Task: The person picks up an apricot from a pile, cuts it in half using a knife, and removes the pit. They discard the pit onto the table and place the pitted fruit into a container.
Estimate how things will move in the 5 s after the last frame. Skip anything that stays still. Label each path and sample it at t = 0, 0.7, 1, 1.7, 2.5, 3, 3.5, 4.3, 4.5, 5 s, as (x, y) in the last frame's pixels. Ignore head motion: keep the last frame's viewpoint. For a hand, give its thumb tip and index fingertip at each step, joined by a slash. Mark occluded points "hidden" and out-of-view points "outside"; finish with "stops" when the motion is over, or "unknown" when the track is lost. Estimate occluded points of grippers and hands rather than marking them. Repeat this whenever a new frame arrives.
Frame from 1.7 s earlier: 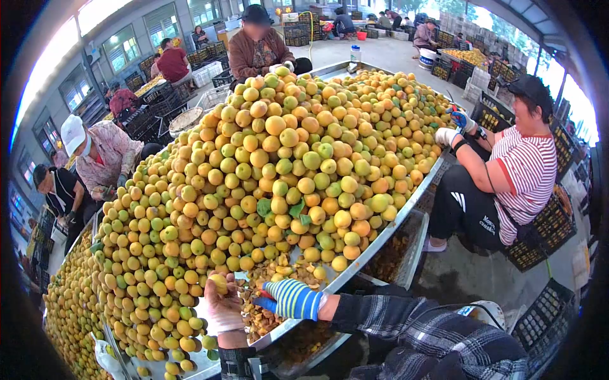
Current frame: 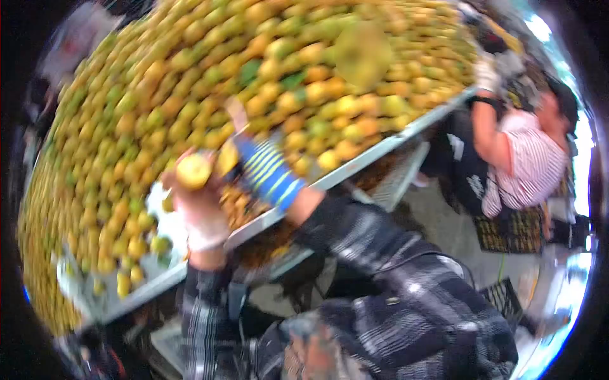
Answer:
red-handled curved knife: (240, 131) (243, 130) (282, 111) (280, 115) (283, 105) (295, 104) (281, 105) (284, 110) (285, 112) (269, 126)
yellow apricot: (198, 169) (204, 183) (246, 190) (252, 192) (250, 190) (249, 193) (245, 191) (253, 197) stops
left hand: (176, 174)/(189, 155) (172, 168)/(208, 164) (209, 168)/(247, 172) (219, 160)/(256, 173) (219, 159)/(252, 173) (226, 162)/(261, 183) (210, 164)/(251, 172) (218, 159)/(256, 185) (214, 162)/(252, 185) (216, 158)/(256, 179)
right hand: (226, 151)/(228, 158) (221, 139)/(232, 152) (254, 108)/(261, 137) (244, 139)/(237, 130) (268, 98)/(277, 135) (278, 98)/(286, 137) (254, 107)/(256, 131) (268, 104)/(276, 142) (270, 103)/(277, 140) (237, 131)/(242, 150)

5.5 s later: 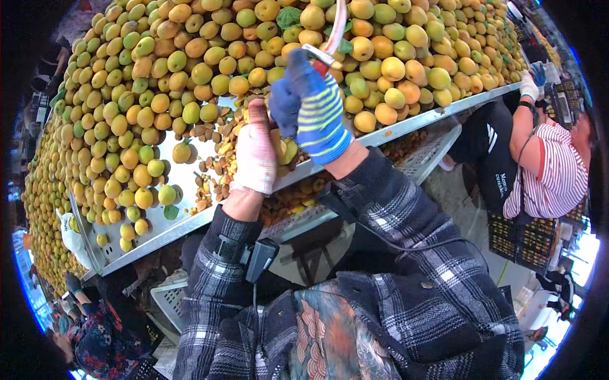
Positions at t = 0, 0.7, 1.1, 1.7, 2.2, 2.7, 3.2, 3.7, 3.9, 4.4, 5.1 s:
red-handled curved knife: (324, 59) (273, 89) (244, 157) (244, 183) (299, 84) (317, 92) (317, 76) (314, 66) (334, 49) (328, 52) (252, 108)
yellow apricot: (284, 149) (258, 127) (250, 158) (268, 195) (285, 228) hidden hidden hidden hidden hidden hidden
yellow apricot: hidden hidden (337, 95) (337, 95) (326, 93) (314, 91) (303, 90) (293, 88) (308, 71) (296, 78) (242, 116)
small apricot scrap: hidden hidden hidden hidden hidden hidden hidden (276, 128) (267, 137) hidden hidden
left hand: (249, 101)/(286, 129) (221, 99)/(258, 107) (225, 115)/(254, 122) (235, 143)/(242, 138) (297, 213)/(297, 217) (310, 217)/(297, 204) (247, 120)/(263, 116) (263, 118)/(277, 107) (256, 137)/(272, 114) (250, 121)/(250, 107) (231, 115)/(250, 103)
right hand: (294, 54)/(288, 91) (254, 100)/(261, 91) (257, 153)/(255, 137) (250, 165)/(251, 153) (300, 103)/(316, 86) (318, 105)/(340, 96) (295, 98)/(317, 88) (295, 84)/(306, 93) (321, 62)/(322, 80) (311, 70)/(298, 78) (244, 129)/(261, 105)

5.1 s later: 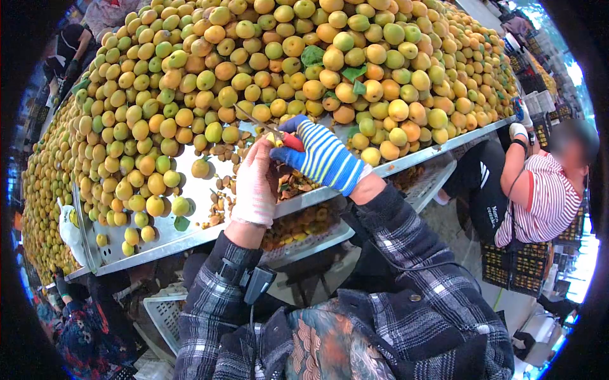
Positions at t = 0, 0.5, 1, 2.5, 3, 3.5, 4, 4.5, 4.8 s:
red-handled curved knife: (280, 136) (280, 132) (280, 135) (283, 141) (283, 143) (285, 140) (279, 146) (305, 137) (293, 134)
yellow apricot: (272, 142) (267, 144) (266, 145) (271, 132) (268, 131) (270, 127) (266, 134) (249, 138) (293, 141)
left hand: (261, 139)/(277, 131) (251, 133)/(271, 130) (255, 139)/(269, 135) (265, 126)/(274, 119) (267, 130)/(270, 114) (268, 128)/(273, 119) (266, 130)/(256, 120) (243, 141)/(249, 122) (284, 152)/(287, 119)
right hand: (273, 153)/(287, 134) (283, 144)/(283, 146) (275, 146)/(284, 152) (283, 151)/(292, 158) (282, 154)/(294, 153) (283, 152)/(297, 151) (278, 161)/(287, 160) (291, 158)/(307, 143) (286, 152)/(295, 132)

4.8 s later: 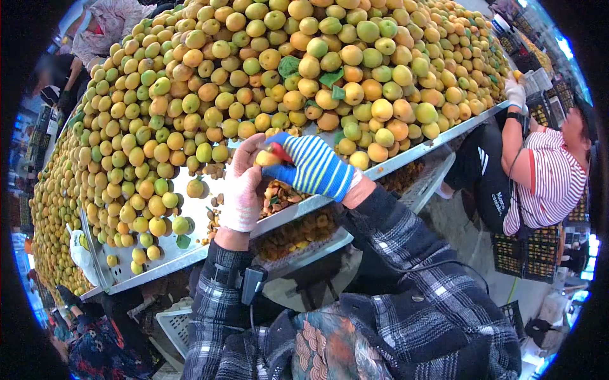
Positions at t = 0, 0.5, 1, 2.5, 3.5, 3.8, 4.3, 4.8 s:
red-handled curved knife: (271, 149) (266, 147) (322, 105) (353, 81) (270, 128) (263, 124) (244, 152) (254, 147)
yellow apricot: (268, 158) (249, 156) (268, 180) (277, 191) hidden hidden hidden hidden
orange-yellow apricot: (294, 100) (294, 100) (294, 100) (294, 100) (262, 147) (234, 162) (236, 164) (241, 160)
left hand: (261, 169)/(264, 136) (240, 159)/(239, 134) (233, 155)/(271, 164) (270, 167)/(285, 172) (234, 154)/(262, 150) (212, 155)/(237, 147) (210, 157)/(234, 148) (217, 154)/(241, 145)
right hand: (265, 169)/(273, 147) (260, 163)/(271, 164) (300, 104)/(303, 134) (336, 81)/(348, 87) (262, 161)/(277, 138) (259, 140)/(273, 142) (245, 161)/(258, 161) (254, 158)/(258, 162)

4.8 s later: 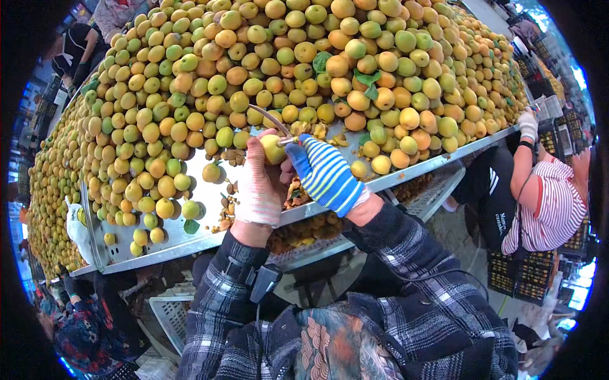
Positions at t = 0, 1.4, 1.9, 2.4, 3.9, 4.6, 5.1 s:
red-handled curved knife: (288, 138) (293, 146) (296, 152) (295, 146) (315, 130) (313, 128) (311, 124)
orange-yellow apricot: (272, 149) (271, 138) (279, 142) (278, 133) (266, 131) (305, 152) (280, 145)
left hand: (250, 139)/(274, 134) (244, 133)/(270, 119) (267, 136)/(270, 117) (280, 139)/(283, 121) (253, 131)/(265, 125) (303, 158)/(297, 132) (248, 141)/(265, 125)
right hand: (288, 148)/(289, 153) (291, 157)/(297, 161) (291, 160)/(304, 165) (294, 157)/(308, 156) (300, 150)/(312, 146) (306, 148)/(307, 138) (304, 139)/(305, 144)

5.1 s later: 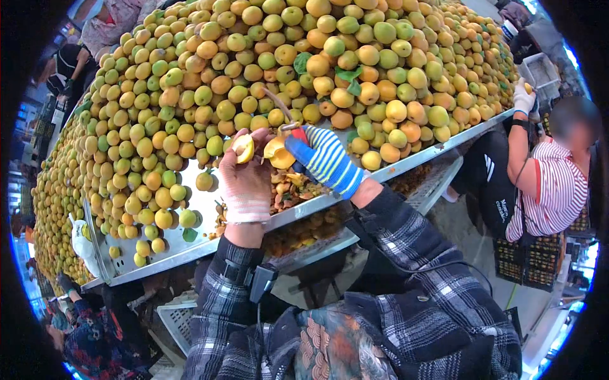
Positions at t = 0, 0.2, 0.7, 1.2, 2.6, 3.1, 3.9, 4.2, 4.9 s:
red-handled curved knife: (292, 126) (280, 144) (352, 103) (352, 99) (294, 144) (354, 76) (287, 55) (282, 56) (500, 152)
orange-yellow apricot: (262, 150) (255, 151) (296, 175) (299, 170) (305, 251) hidden hidden hidden hidden
green leaf: (302, 63) (302, 63) (302, 63) (302, 63) (302, 63) (302, 63) hidden hidden (473, 170)
left hand: (231, 149)/(247, 132) (240, 149)/(259, 132) (279, 155)/(302, 153) (282, 154)/(301, 152) (325, 240)/(324, 231) (324, 243)/(318, 227) (331, 248)/(321, 234) (329, 246)/(321, 234) (316, 247)/(318, 237)
right hand: (285, 142)/(289, 146) (274, 157)/(291, 149) (328, 97)/(324, 117) (328, 91)/(326, 121) (288, 157)/(301, 146) (358, 89)/(367, 76) (297, 64)/(303, 57) (294, 56)/(297, 59) (483, 167)/(490, 160)

